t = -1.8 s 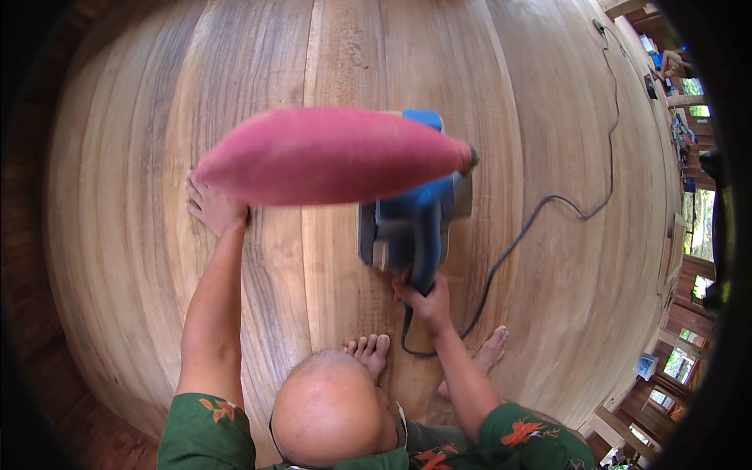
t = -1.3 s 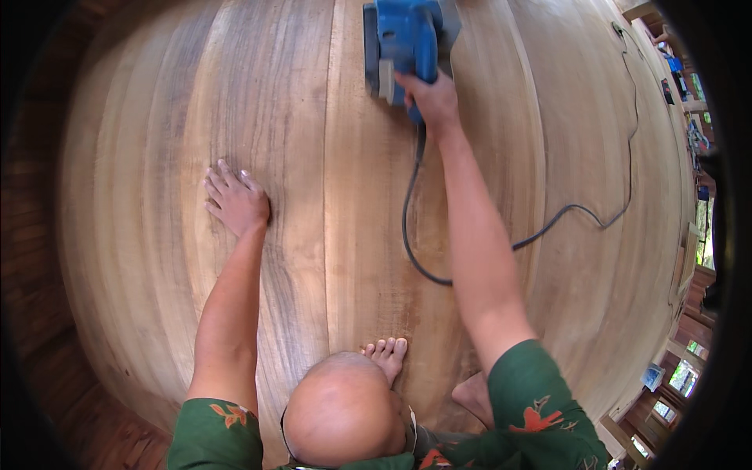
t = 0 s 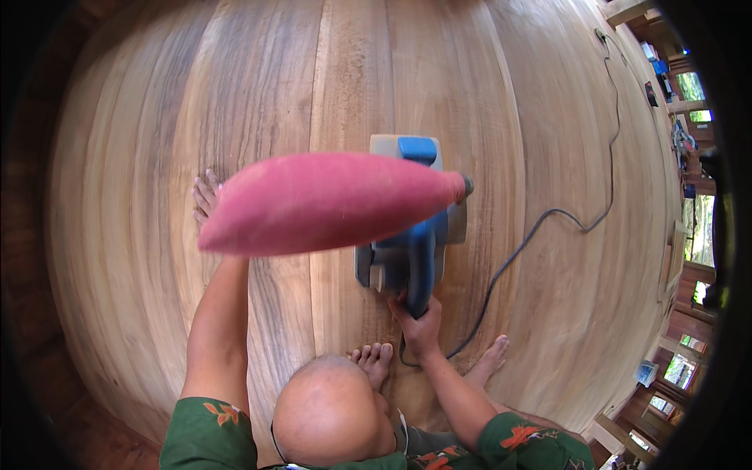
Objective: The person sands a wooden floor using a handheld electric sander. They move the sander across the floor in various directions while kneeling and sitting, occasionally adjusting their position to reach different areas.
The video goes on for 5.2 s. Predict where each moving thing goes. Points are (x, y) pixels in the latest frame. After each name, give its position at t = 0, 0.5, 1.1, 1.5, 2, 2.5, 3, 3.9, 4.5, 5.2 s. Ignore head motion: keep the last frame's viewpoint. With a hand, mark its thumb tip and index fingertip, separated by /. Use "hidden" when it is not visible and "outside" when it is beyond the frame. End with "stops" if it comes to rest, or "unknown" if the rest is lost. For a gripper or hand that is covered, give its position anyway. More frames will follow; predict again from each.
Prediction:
blue belt sander with pink dust bag: (409, 229) (399, 200) (380, 34) (375, 10) (376, 6) (381, 17) (403, 18) (409, 3) (437, 108) (442, 138)
right hand: (391, 301)/(399, 304) (386, 269)/(394, 274) (374, 48)/(382, 59) outside/(383, 3) outside/(385, 2) (381, 15)/(388, 22) (398, 38)/(406, 43) (406, 9)/(411, 15) (429, 155)/(434, 165) (436, 187)/(442, 197)

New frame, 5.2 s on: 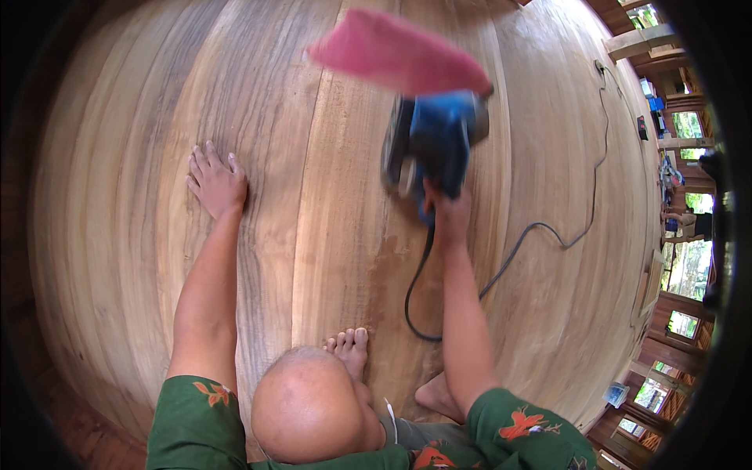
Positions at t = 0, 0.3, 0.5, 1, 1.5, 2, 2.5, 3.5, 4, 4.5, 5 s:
blue belt sander with pink dust bag: (436, 137) (428, 38) (423, 41) (428, 148) (402, 178) (369, 133) (378, 139) (403, 146) (423, 148) (413, 141) (395, 128)
right hand: (426, 182)/(430, 192) (416, 57)/(422, 64) (415, 60)/(422, 67) (416, 198)/(424, 204) (385, 238)/(393, 242) (339, 199)/(348, 187) (339, 232)/(362, 199) (363, 238)/(389, 206) (366, 239)/(397, 206) (366, 237)/(392, 198) (359, 233)/(376, 190)

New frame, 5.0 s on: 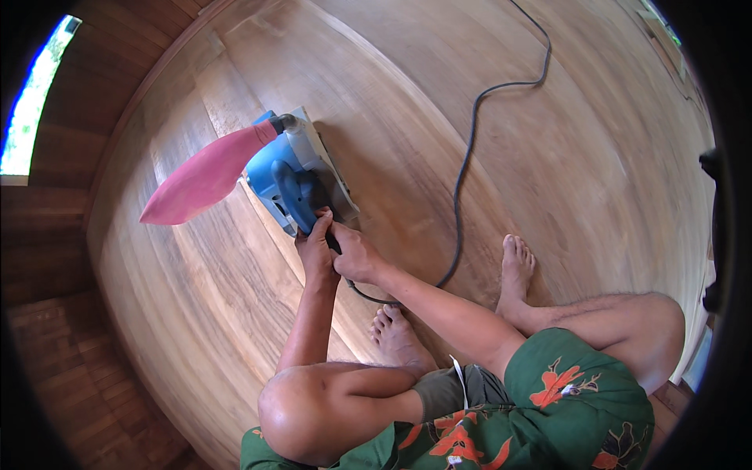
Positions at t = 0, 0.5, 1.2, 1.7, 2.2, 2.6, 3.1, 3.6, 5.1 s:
blue belt sander with pink dust bag: (295, 175) (286, 182) (280, 188) (288, 178) (291, 172) (283, 163) (279, 154) (283, 163) (268, 158)
left hand: (326, 214)/(322, 213) (318, 219)/(313, 224) (316, 226)/(316, 230) (326, 223)/(324, 227) (327, 216)/(322, 222) (321, 201)/(318, 208) (308, 188)/(306, 198) (315, 202)/(310, 206) (283, 176)/(285, 184)
right hand: (331, 252)/(322, 218) (322, 254)/(315, 224) (322, 264)/(316, 234) (329, 263)/(322, 228) (394, 187)/(388, 186) (431, 145)/(430, 135) (501, 71)/(524, 69) (501, 120)/(525, 115) (506, 171)/(520, 163)

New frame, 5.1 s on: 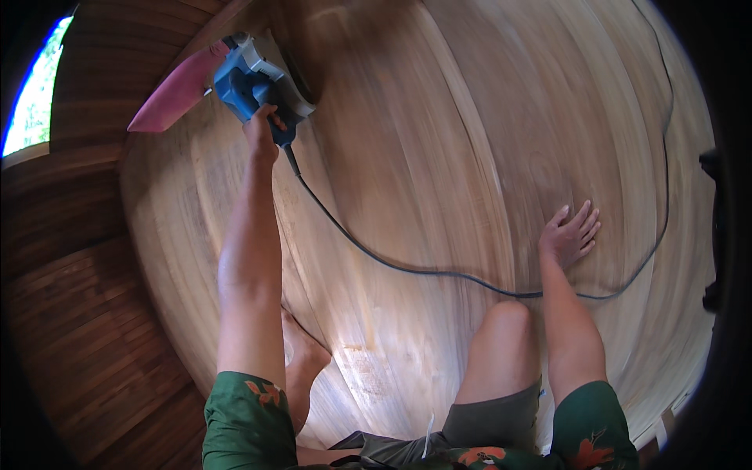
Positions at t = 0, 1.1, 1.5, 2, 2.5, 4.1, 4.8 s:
blue belt sander with pink dust bag: (261, 82) (343, 207) (372, 267) (406, 345) (423, 246) (437, 261) (438, 247)
left hand: (272, 106)/(271, 114) (352, 233)/(349, 240) (377, 312)/(373, 315) (418, 400)/(411, 399) (435, 282)/(431, 290) (439, 280)/(431, 287) (438, 272)/(431, 282)
right hand: (567, 208)/(590, 202) (567, 306)/(587, 300) (568, 303)/(588, 298) (568, 302)/(590, 297) (567, 301)/(590, 294) (500, 392)/(516, 373) outside

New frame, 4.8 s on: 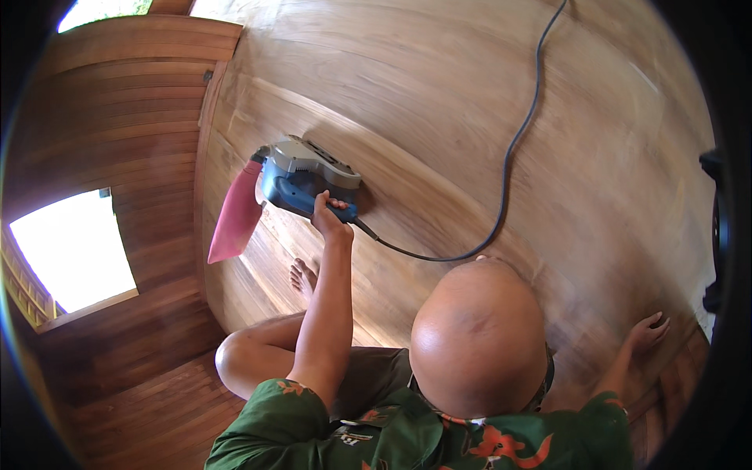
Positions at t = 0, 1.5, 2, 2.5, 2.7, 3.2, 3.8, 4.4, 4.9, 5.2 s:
blue belt sander with pink dust bag: (305, 177) (298, 178) (289, 170) (295, 171) (304, 179) (313, 195) (284, 143) (274, 125) (274, 111) (275, 103)
left hand: (325, 191)/(326, 201) (321, 195)/(321, 203) (297, 176)/(298, 184) (306, 181)/(307, 190) (324, 197)/(324, 204) (346, 225)/(340, 229) (300, 154)/(300, 160) (282, 123)/(281, 128) (281, 108)/(280, 113) (281, 104)/(280, 108)
right hand: (660, 314)/(669, 319) (636, 291)/(648, 296) (638, 341)/(646, 345) (648, 321)/(656, 326) (651, 314)/(660, 319) (665, 304)/(675, 309) (660, 309)/(670, 313) (629, 314)/(638, 318) (615, 317)/(625, 321) (609, 321)/(619, 327)

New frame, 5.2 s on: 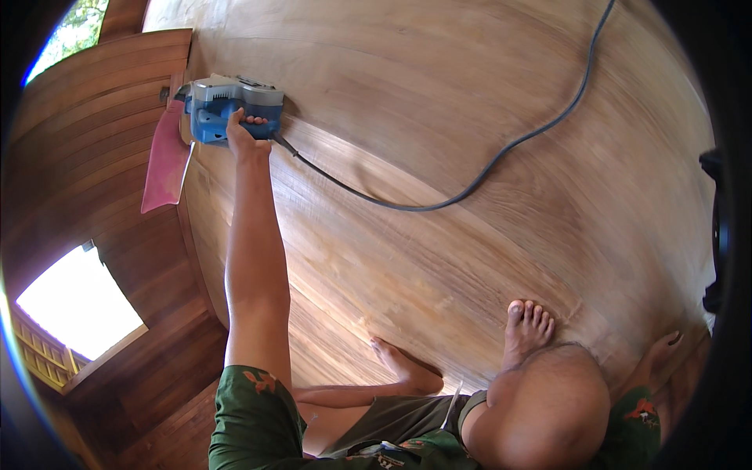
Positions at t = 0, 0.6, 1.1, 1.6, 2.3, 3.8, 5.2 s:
blue belt sander with pink dust bag: (231, 110) (235, 110) (236, 105) (232, 100) (203, 107) (175, 115) (195, 186)
left hand: (241, 109)/(240, 116) (243, 107)/(246, 115) (249, 102)/(251, 111) (249, 100)/(251, 109) (241, 99)/(240, 108) (195, 119)/(194, 126) (224, 204)/(227, 215)
right hand: (678, 338)/(685, 340) (683, 332)/(689, 334) (694, 319)/(700, 322) unknown

